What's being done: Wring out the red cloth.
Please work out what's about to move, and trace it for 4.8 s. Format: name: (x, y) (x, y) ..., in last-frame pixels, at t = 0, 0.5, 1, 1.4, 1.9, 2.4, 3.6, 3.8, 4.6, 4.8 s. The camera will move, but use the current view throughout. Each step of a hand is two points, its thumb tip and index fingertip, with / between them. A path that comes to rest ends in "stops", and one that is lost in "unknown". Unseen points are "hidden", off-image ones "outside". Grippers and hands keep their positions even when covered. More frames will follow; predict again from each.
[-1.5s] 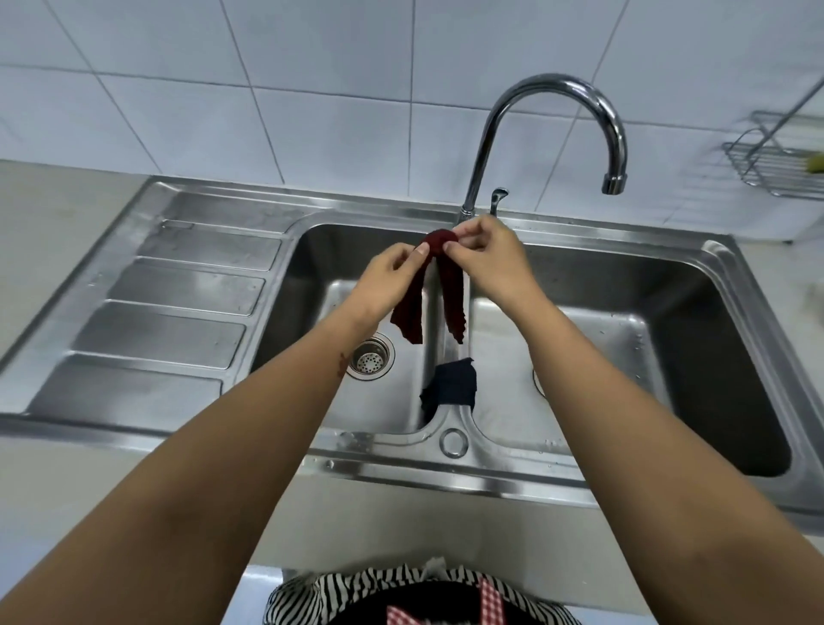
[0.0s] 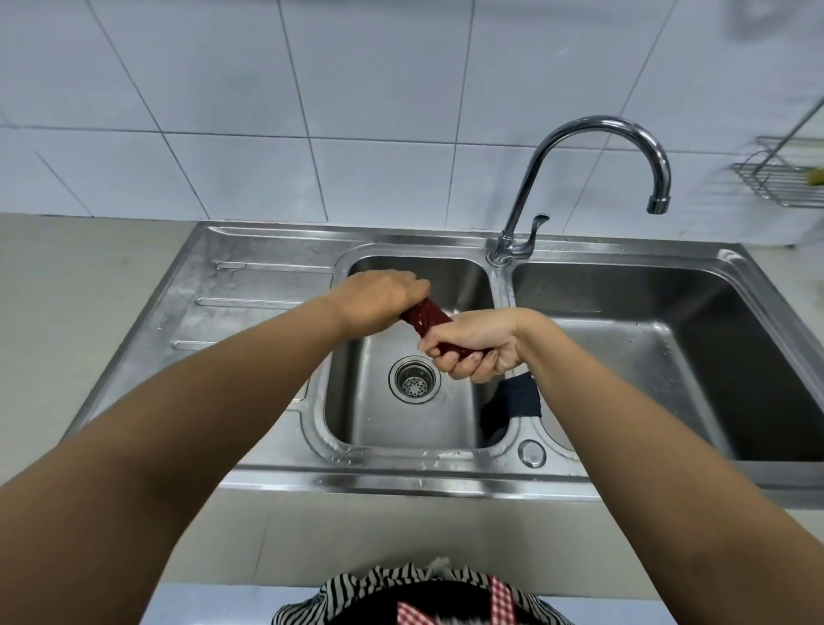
red cloth: (430, 322) (427, 336) (429, 332) (421, 318) (417, 309) (416, 325) (414, 321) (418, 328) (424, 316) (423, 319)
left hand: (400, 303)/(413, 294) (416, 358)/(409, 357) (448, 360)/(431, 359) (392, 309)/(392, 290) (403, 287)/(405, 272) (390, 328)/(386, 330) (395, 327)/(391, 310) (377, 306)/(385, 294) (414, 337)/(412, 340) (436, 350)/(421, 338)
right hand: (425, 352)/(441, 351) (432, 343)/(441, 336) (429, 328)/(438, 322) (413, 309)/(408, 325) (406, 345)/(411, 342) (429, 347)/(443, 348) (409, 341)/(419, 334) (413, 323)/(405, 336) (431, 309)/(442, 300) (427, 305)/(433, 298)

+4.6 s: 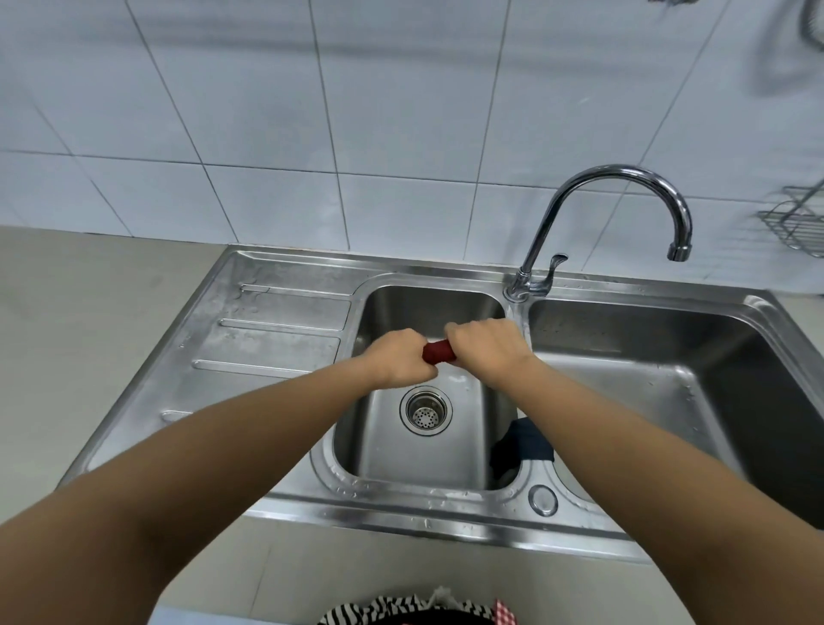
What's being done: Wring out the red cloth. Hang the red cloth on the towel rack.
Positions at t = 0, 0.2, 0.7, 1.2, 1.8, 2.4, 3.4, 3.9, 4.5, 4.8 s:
red cloth: (438, 352) (436, 355) (440, 319) (430, 308) (435, 326) (393, 326) (423, 307) (428, 341) (426, 309) (438, 298)
left hand: (426, 372)/(424, 375) (448, 387)/(433, 375) (463, 350)/(440, 355) (415, 305)/(418, 328) (425, 304)/(425, 306) (384, 259)/(377, 270) (360, 287)/(367, 270) (353, 269)/(364, 265) (340, 247)/(338, 250) (355, 264)/(347, 270)
right hand: (445, 344)/(457, 336) (441, 341)/(447, 334) (442, 310)/(448, 302) (452, 308)/(456, 300) (440, 274)/(459, 294) (454, 301)/(459, 299) (496, 275)/(495, 274) (474, 292)/(471, 278) (529, 243)/(524, 263) (534, 265)/(530, 284)

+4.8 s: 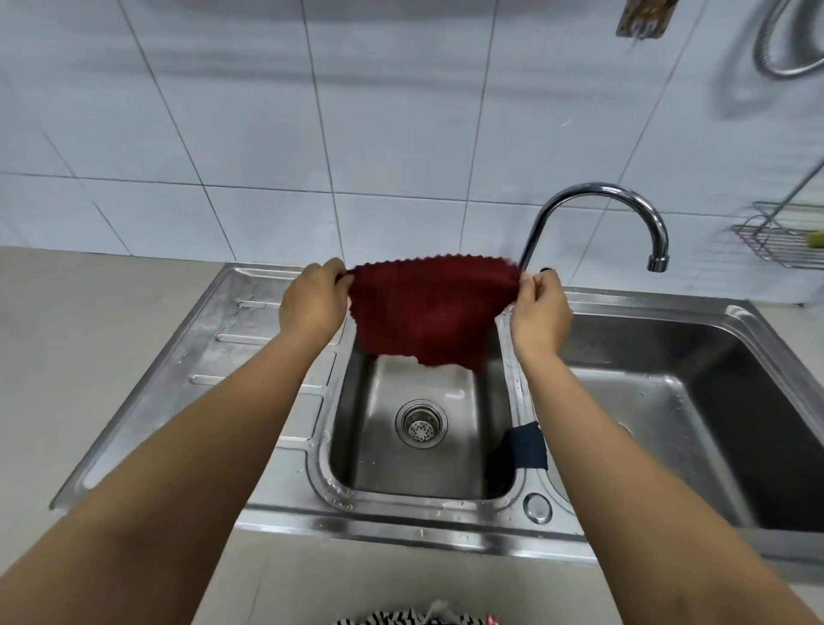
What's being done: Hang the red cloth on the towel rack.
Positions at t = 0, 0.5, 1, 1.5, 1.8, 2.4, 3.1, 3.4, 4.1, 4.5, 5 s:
red cloth: (431, 308) (421, 334) (411, 283) (307, 168) (250, 66) (253, 10) (259, 27) (257, 25) (234, 23) (232, 21) (242, 23)
left hand: (351, 277)/(344, 282) (338, 275)/(333, 283) (311, 211)/(310, 215) (194, 64)/(200, 53) outside outside outside outside outside (144, 3)/outside (176, 31)/(177, 47)
right hand: (522, 276)/(519, 294) (521, 275)/(521, 296) (523, 210)/(520, 229) (405, 77)/(403, 102) outside outside outside outside outside outside (302, 47)/(322, 75)

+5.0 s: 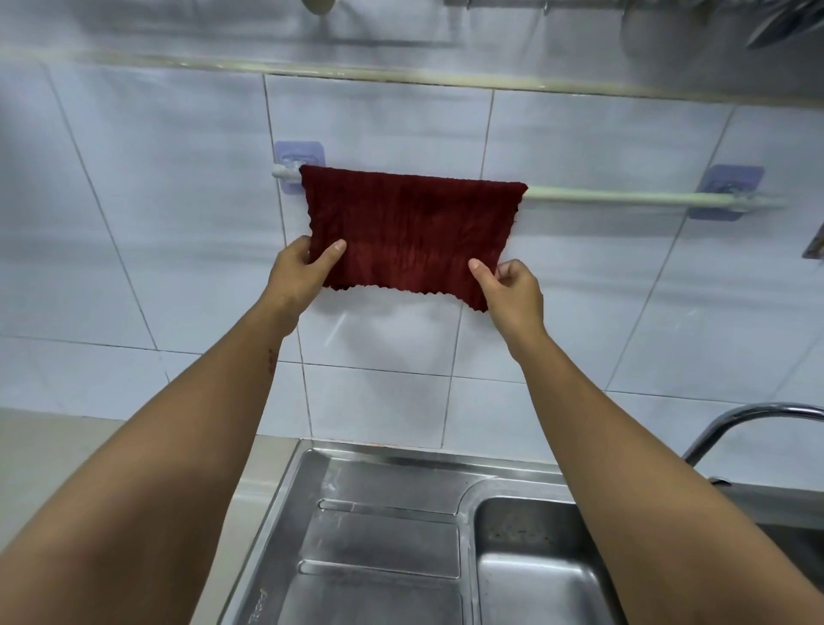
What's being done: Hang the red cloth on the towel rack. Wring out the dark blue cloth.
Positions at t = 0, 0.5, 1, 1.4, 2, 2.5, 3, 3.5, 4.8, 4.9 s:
red cloth: (411, 233) (408, 238) (407, 236) (408, 236) (408, 237) (412, 277) stops
left hand: (341, 240)/(332, 249) (325, 261)/(315, 260) (321, 269)/(309, 282) (310, 277)/(309, 283) (299, 302)/(303, 308) (415, 456)/(404, 471) outside outside (677, 579)/(701, 624) (664, 591)/(684, 624)
right hand: (474, 258)/(492, 284) (486, 276)/(500, 293) (495, 288)/(499, 301) (503, 295)/(498, 304) (509, 316)/(500, 326) (552, 436)/(548, 448) outside outside outside outside

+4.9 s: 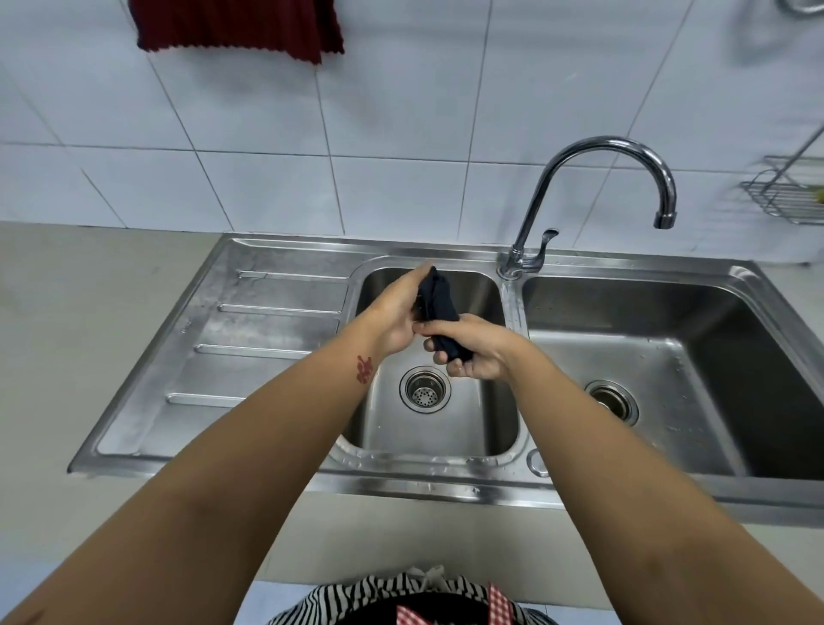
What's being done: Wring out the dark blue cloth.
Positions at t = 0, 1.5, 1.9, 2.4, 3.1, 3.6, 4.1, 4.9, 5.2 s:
dark blue cloth: (440, 313) (437, 336) (439, 322) (433, 326) (416, 316) (420, 321) (428, 311) (425, 323) (412, 310)
left hand: (434, 270)/(447, 291) (432, 356)/(428, 358) (453, 343)/(439, 345) (398, 310)/(403, 292) (392, 303)/(392, 294) (429, 339)/(410, 331) (445, 324)/(424, 326) (381, 305)/(392, 291) (386, 291)/(390, 277)
right hand: (418, 329)/(427, 335) (437, 329)/(444, 320) (437, 312)/(444, 306) (415, 317)/(418, 332) (423, 338)/(435, 338) (420, 306)/(427, 302) (428, 303)/(434, 299) (409, 333)/(409, 333) (405, 343)/(420, 336)

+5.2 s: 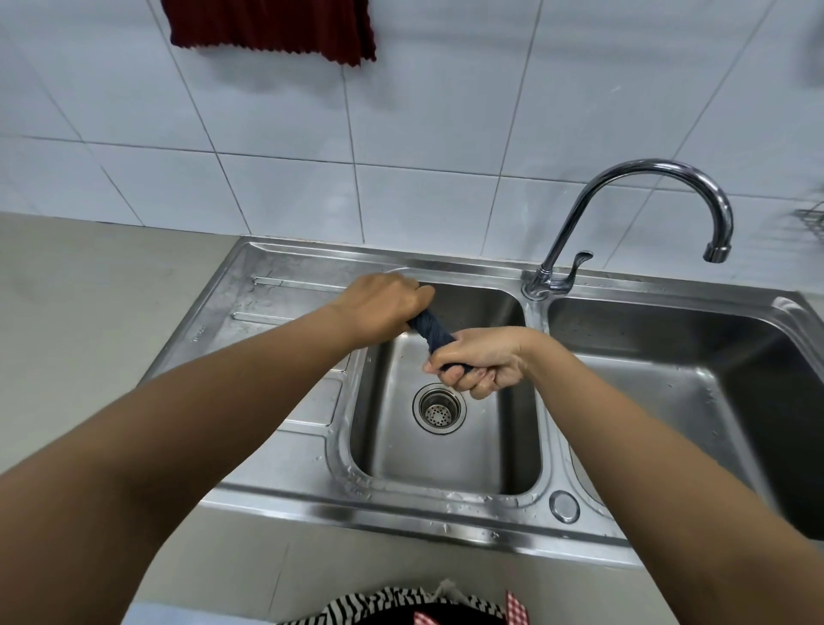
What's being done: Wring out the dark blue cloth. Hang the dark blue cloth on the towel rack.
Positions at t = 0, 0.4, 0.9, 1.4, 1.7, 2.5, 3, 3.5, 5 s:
dark blue cloth: (434, 334) (442, 356) (450, 323) (451, 321) (446, 302) (443, 322) (439, 299) (440, 311) (449, 315)
left hand: (408, 315)/(413, 300) (440, 374)/(421, 374) (471, 352)/(447, 351) (467, 338)/(452, 341) (433, 291)/(443, 329) (437, 297)/(439, 302) (404, 280)/(412, 279) (386, 260)/(382, 268) (364, 256)/(356, 258)
right hand: (427, 373)/(444, 367) (452, 354)/(455, 347) (455, 320)/(453, 310) (463, 327)/(463, 297) (463, 302)/(468, 284) (446, 284)/(470, 288) (495, 273)/(506, 269) (528, 272)/(523, 271) (564, 265)/(562, 275)

